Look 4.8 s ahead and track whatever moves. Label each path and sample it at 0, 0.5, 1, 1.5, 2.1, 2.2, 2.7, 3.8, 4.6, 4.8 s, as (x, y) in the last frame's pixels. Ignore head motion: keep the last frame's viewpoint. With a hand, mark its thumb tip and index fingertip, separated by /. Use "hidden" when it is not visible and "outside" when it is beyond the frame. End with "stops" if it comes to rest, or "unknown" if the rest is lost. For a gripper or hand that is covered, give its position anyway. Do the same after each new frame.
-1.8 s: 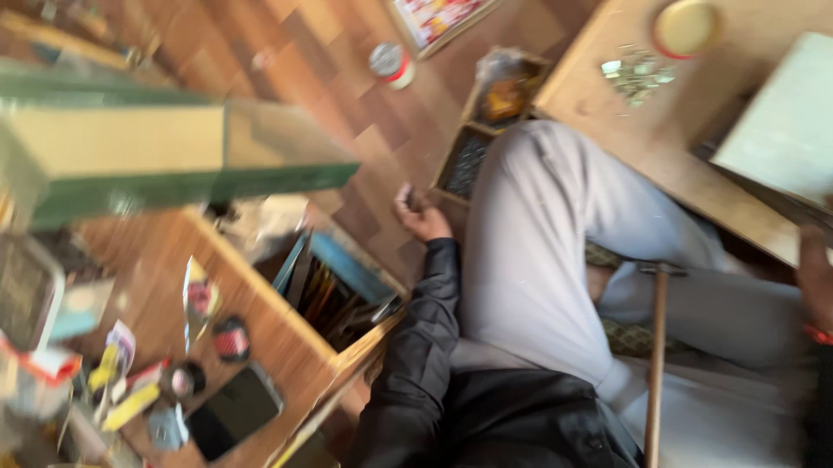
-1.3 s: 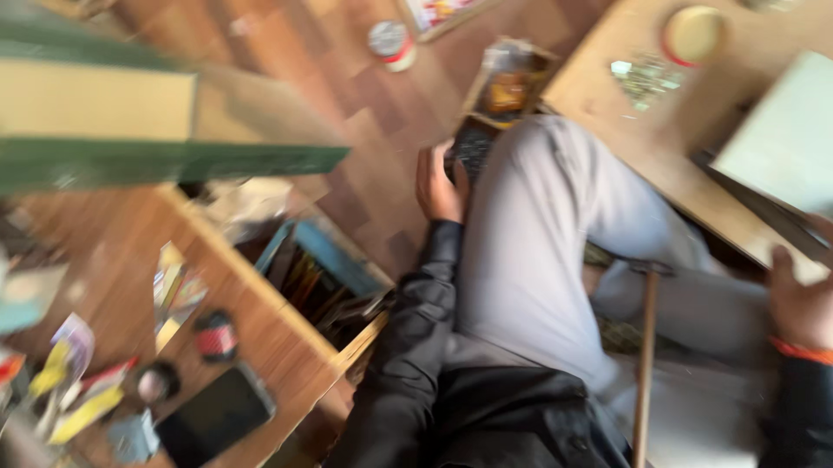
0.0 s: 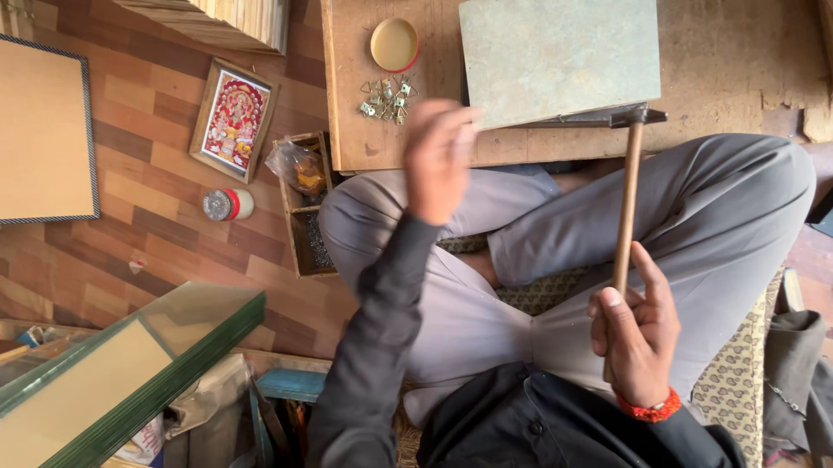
wooden-handled hammer: (627, 214) (592, 212) (582, 210) (597, 208) (656, 187) (679, 177) (611, 182) (624, 170) (622, 169) (714, 183)
left hand: (469, 128)/(471, 117) (562, 100)/(554, 97) (562, 111)/(557, 110) (556, 111)/(550, 116) (548, 92)/(540, 94) (556, 93)/(551, 91) (560, 106)/(553, 102) (560, 105)/(551, 102) (564, 111)/(550, 83) (566, 108)/(550, 80)
right hand: (609, 292)/(633, 246) (575, 282)/(597, 237) (562, 284)/(585, 240) (578, 279)/(604, 234) (630, 279)/(670, 226) (649, 270)/(693, 226) (626, 260)/(635, 221) (632, 250)/(647, 212) (652, 264)/(651, 225) (670, 269)/(717, 242)

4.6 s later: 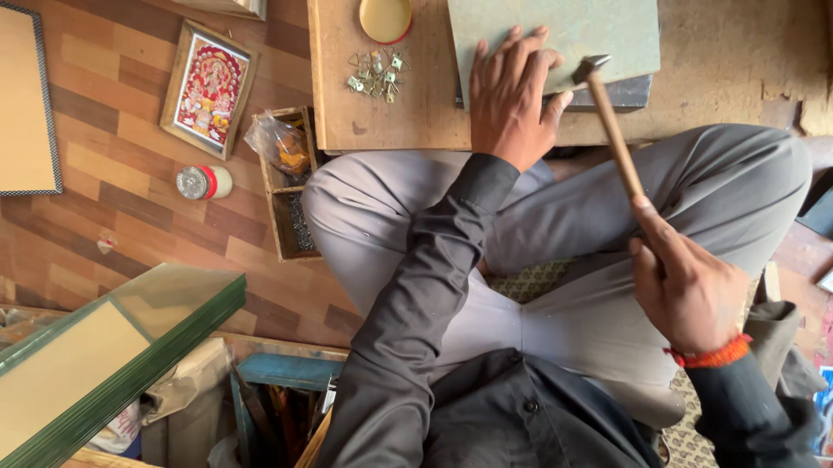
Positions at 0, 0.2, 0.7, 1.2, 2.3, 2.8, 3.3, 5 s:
wooden-handled hammer: (623, 159) (722, 178) (618, 164) (673, 194) (550, 301) stops
wooden frame with pale green backing: (556, 32) (554, 36) (557, 24) (559, 21) (579, 48) outside outside hidden
left hand: (565, 95)/(552, 64) (568, 92)/(553, 61) (549, 111)/(558, 54) (539, 110)/(561, 54) (478, 95)/(474, 79) (619, 123)/(628, 54) (452, 140)/(445, 116) outside/(101, 15)
right hand: (646, 257)/(649, 218) (667, 264)/(720, 240) (637, 265)/(646, 224) (636, 260)/(667, 228) (634, 148)/(654, 68) (673, 104)/(697, 44) (747, 21)/outside (552, 12)/outside

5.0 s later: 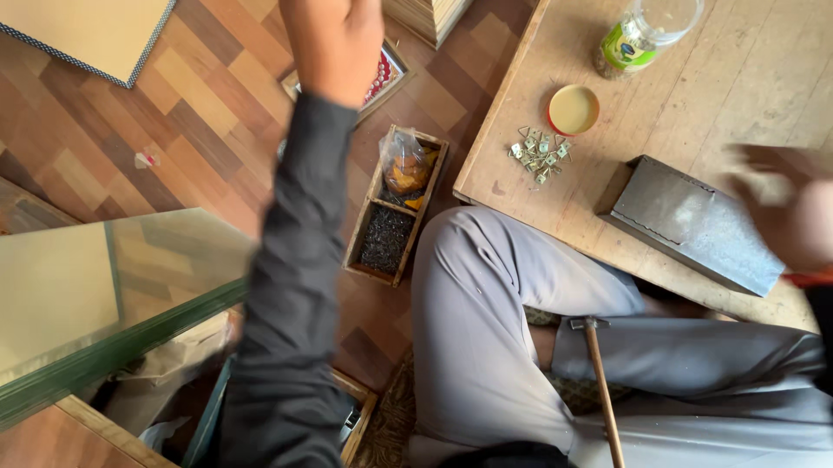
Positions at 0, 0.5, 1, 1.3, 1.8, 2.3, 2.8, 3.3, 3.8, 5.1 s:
wooden frame with speckled backing: hidden (484, 80) (541, 144) (600, 217) (639, 296) (662, 286) (684, 267) (676, 251) (688, 250) (714, 283)
small metal triangle hanger: hidden hidden hidden (737, 276) (690, 354) (820, 339) (719, 279) hidden hidden hidden
left hand: outside (365, 173)/(373, 144) (410, 200)/(421, 170) (479, 220)/(499, 194) (542, 323)/(578, 284) (637, 277)/(632, 271) (679, 259)/(670, 253) (688, 253)/(676, 249) (681, 245)/(672, 243) (563, 264)/(553, 248)
right hand: (721, 187)/(738, 158) (564, 157)/(568, 149) (678, 180)/(673, 167) (759, 279)/(752, 275) (700, 360)/(694, 350) (832, 344)/outside (734, 280)/(741, 273) (718, 263)/(729, 274) (731, 277)/(738, 238) (756, 317)/(768, 300)

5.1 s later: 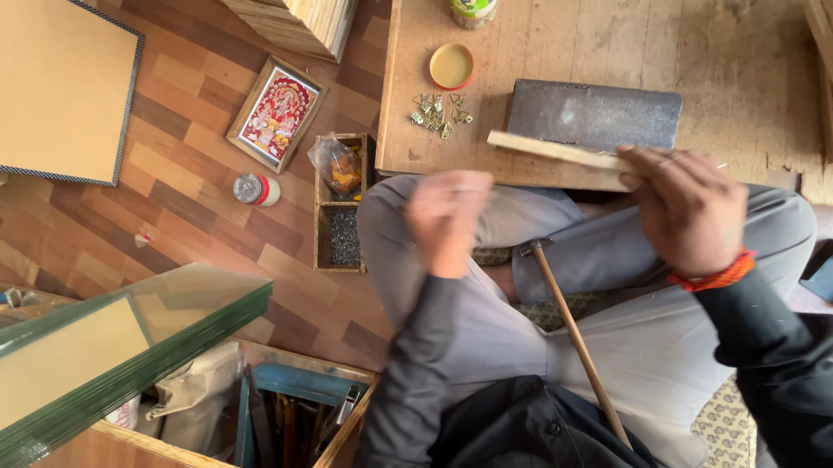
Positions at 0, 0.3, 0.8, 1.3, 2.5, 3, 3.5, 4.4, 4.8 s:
wooden-handled hammer: (578, 341) (578, 341) (578, 341) (578, 341) (661, 242) (661, 207) (632, 217) (737, 193) (758, 189)
wooden frame with speckled backing: (579, 156) (590, 113) (586, 102) (597, 95) (596, 103) (596, 101) (595, 97) (593, 100) (585, 90)
small metal triangle hanger: hidden (603, 156) (594, 162) hidden hidden hidden (583, 160) (588, 161) (590, 148)
left hand: (473, 194)/(463, 183) (344, 215)/(338, 214) (356, 238)/(350, 237) (334, 229)/(331, 228) (590, 152)/(584, 148) (591, 151)/(583, 148) (568, 146)/(588, 120) (566, 149)/(589, 120) (571, 142)/(588, 109)
right hand: (623, 171)/(623, 152) (632, 146)/(623, 133) (590, 169)/(612, 145) (593, 163)/(617, 143) (651, 329)/(676, 276) (662, 284)/(677, 243) (658, 292)/(665, 257) (715, 311)/(739, 257) (725, 285)/(757, 251)

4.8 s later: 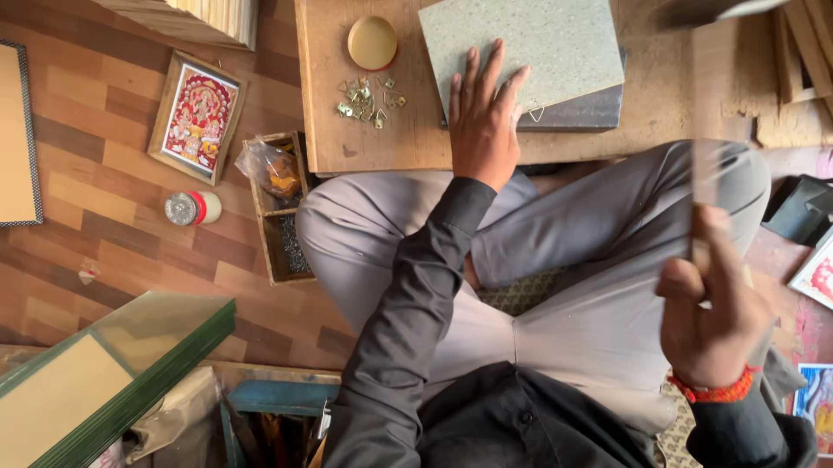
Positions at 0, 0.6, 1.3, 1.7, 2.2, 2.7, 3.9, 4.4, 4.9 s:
wooden-handled hammer: (707, 149) (602, 168) (590, 181) (551, 317) (528, 297) stops
wooden frame with speckled backing: (521, 49) (520, 49) (524, 49) (532, 57) (607, 113) (718, 46) hidden hidden hidden
wooden frame with pale grey backing: hidden hidden hidden hidden hidden hidden hidden (55, 62) (249, 52)
left hand: (514, 110)/(526, 71) (511, 107)/(524, 68) (513, 106)/(527, 71) (521, 129)/(538, 114) (538, 105)/(579, 70) (346, 32)/outside unknown
right hand: (678, 258)/(708, 221) (608, 255)/(615, 206) (600, 267)/(608, 216) (589, 339)/(582, 304) (687, 159)/(749, 110) (817, 119)/(826, 98) (583, 47)/(587, 19) (411, 98)/(411, 84) (433, 75)/(433, 59)

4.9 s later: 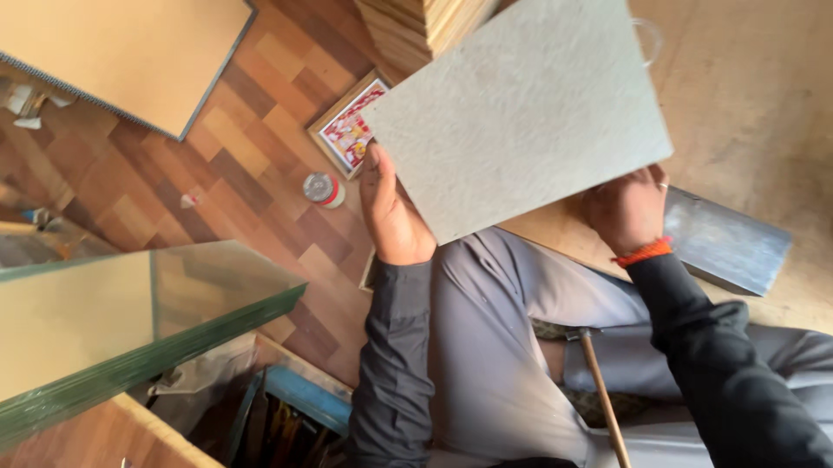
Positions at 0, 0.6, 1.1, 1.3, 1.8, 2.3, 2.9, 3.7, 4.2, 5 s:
wooden frame with pale grey backing: (521, 117) (648, 263) (657, 286) (662, 293) (671, 338) (705, 299) (708, 267) (721, 261) (731, 260) (671, 210)
small metal triangle hanger: hidden (736, 316) (604, 400) (620, 388) (664, 352) (717, 310) hidden hidden (771, 238) hidden
left hand: (377, 152)/(392, 122) (520, 224)/(544, 217) (582, 352)/(595, 320) (609, 374)/(593, 309) (651, 342)/(642, 321) (693, 302)/(688, 289) (721, 271)/(712, 271) (394, 255)/(388, 253) (399, 265)/(400, 260) (391, 256)/(395, 250)
right hand: (596, 187)/(602, 175) (754, 320)/(747, 315) (628, 411)/(612, 409) (650, 425)/(644, 415) (762, 406)/(772, 398) (733, 305)/(736, 296) (753, 284)/(755, 279) (800, 279)/(768, 243) (802, 273)/outside (741, 287)/(738, 271)

